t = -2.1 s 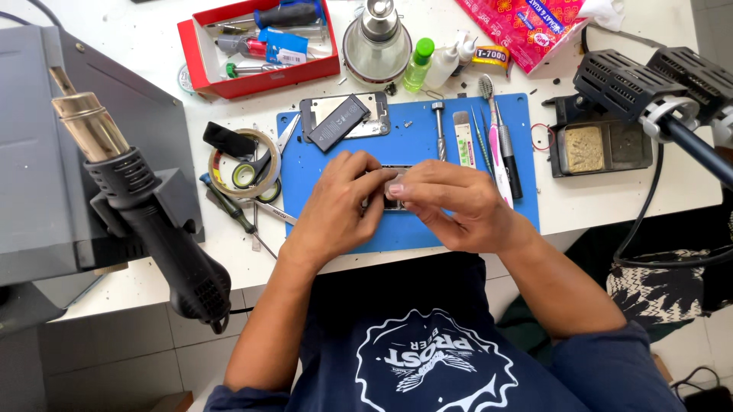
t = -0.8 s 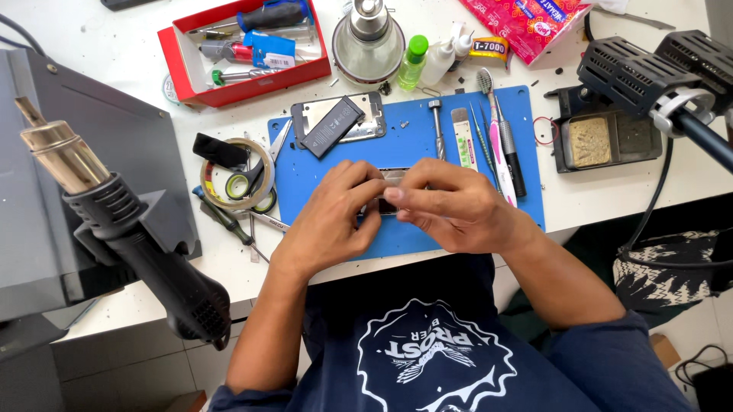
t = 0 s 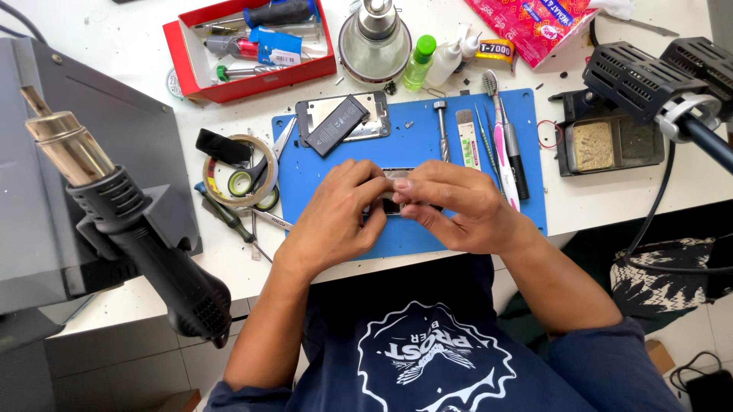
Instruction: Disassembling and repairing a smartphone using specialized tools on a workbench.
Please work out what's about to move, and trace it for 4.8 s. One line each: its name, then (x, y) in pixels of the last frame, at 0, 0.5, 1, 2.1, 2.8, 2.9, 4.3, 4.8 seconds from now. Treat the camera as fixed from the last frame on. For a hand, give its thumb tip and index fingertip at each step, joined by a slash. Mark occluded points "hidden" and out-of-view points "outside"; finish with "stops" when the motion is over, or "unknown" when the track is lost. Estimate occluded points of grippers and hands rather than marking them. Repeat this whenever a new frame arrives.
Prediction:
gold precision screwdriver: hidden hidden (440, 168) (481, 123) (483, 107) (476, 102) stops
left hand: (379, 206)/(391, 203) (376, 205)/(392, 198) (389, 206)/(397, 191) (400, 155)/(402, 158) (400, 131)/(400, 134) (400, 132)/(400, 133) (394, 129)/(401, 129) (381, 132)/(383, 129)
right hand: (403, 213)/(388, 190) (410, 206)/(393, 185) (441, 168)/(448, 127) (494, 116)/(522, 73) (492, 98)/(521, 57) (484, 96)/(513, 57) (476, 89)/(500, 52) (480, 91)/(506, 53)

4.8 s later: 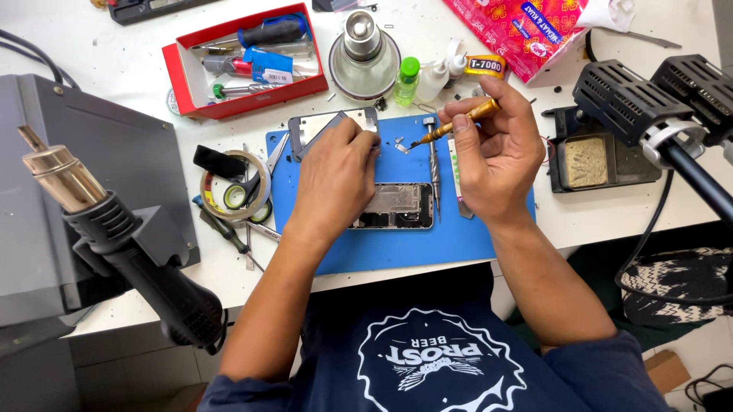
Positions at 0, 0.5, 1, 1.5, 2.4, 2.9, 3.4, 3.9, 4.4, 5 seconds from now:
left hand: (370, 150)/(372, 147) (361, 157)/(367, 162) (361, 152)/(368, 152) (359, 155)/(363, 157) (362, 158)/(368, 160) (368, 162)/(380, 154) (370, 147)/(379, 143) (384, 138)/(382, 146) (385, 126)/(375, 140) (363, 126)/(377, 142)

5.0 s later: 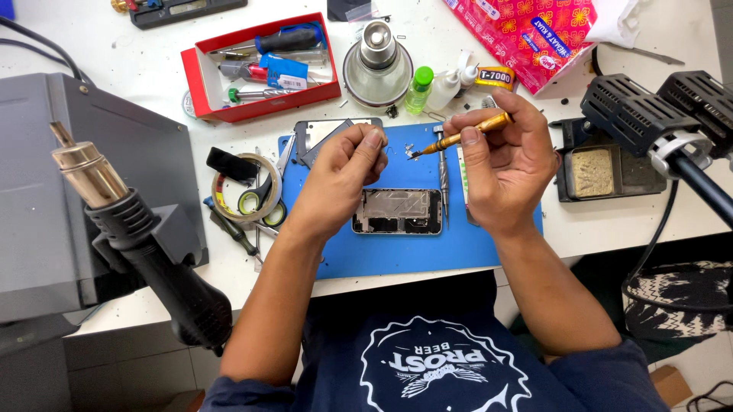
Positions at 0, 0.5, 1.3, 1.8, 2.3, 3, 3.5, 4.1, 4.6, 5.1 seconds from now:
gold precision screwdriver: (462, 136) (440, 146) (429, 153) (411, 146) (458, 118) (458, 146) (462, 156) (435, 181) (441, 178) (452, 169)
left hand: (376, 132)/(389, 148) (381, 138)/(391, 149) (362, 156)/(361, 158) (366, 184)/(355, 178) (387, 225)/(374, 177) (389, 236)/(384, 187) (388, 237)/(377, 189) (390, 229)/(383, 183) (402, 228)/(397, 208) (402, 227)/(396, 210)
right hand: (468, 129)/(496, 94) (423, 150)/(426, 103) (404, 147)/(407, 156) (396, 139)/(395, 142) (446, 114)/(435, 105) (454, 127)/(445, 129) (456, 141)/(452, 137) (420, 175)/(435, 147) (432, 167)/(445, 137) (442, 158)/(459, 130)

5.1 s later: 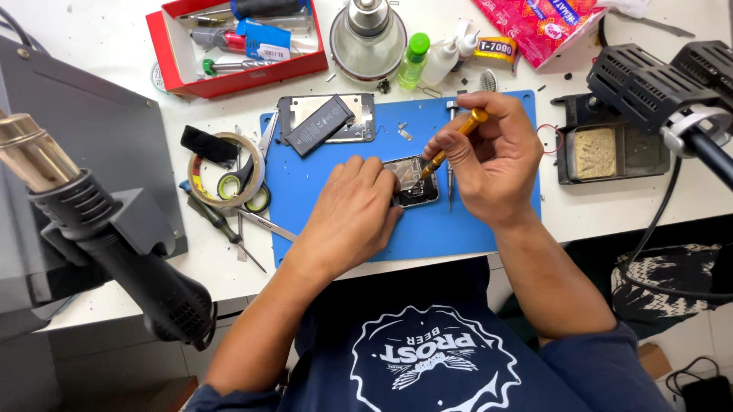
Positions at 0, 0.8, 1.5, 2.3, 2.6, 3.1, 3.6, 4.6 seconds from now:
gold precision screwdriver: (451, 148) (452, 148) (442, 146) (478, 138) (470, 137) (428, 150) (427, 159) (447, 168)
left hand: (396, 211)/(390, 193) (399, 212)/(388, 200) (419, 211)/(428, 179) (425, 219)/(437, 189) (418, 214)/(438, 183) (366, 166)/(368, 144) (387, 175)/(383, 178) (346, 167)/(360, 151)
right hand: (440, 135)/(460, 103) (446, 131)/(463, 100) (436, 140)/(425, 122) (488, 123)/(505, 104) (476, 127)/(498, 110) (433, 146)/(451, 129) (430, 164)/(445, 121) (450, 159)/(451, 115)

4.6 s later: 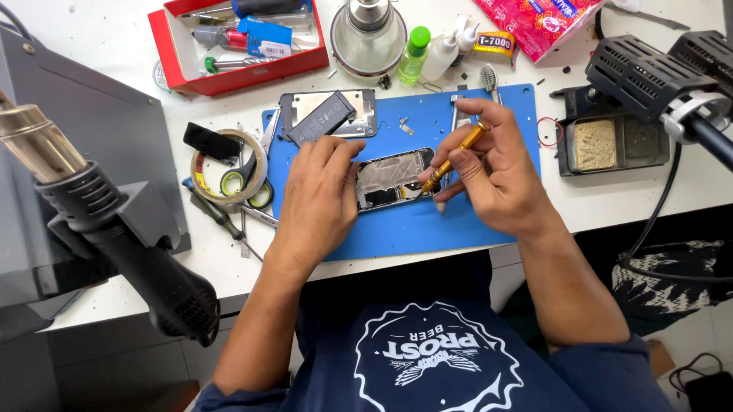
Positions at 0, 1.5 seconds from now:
gold precision screwdriver: (451, 160) (367, 155)
left hand: (350, 162)/(364, 146) (367, 214)/(354, 163)
right hand: (454, 151)/(454, 108) (362, 151)/(358, 119)

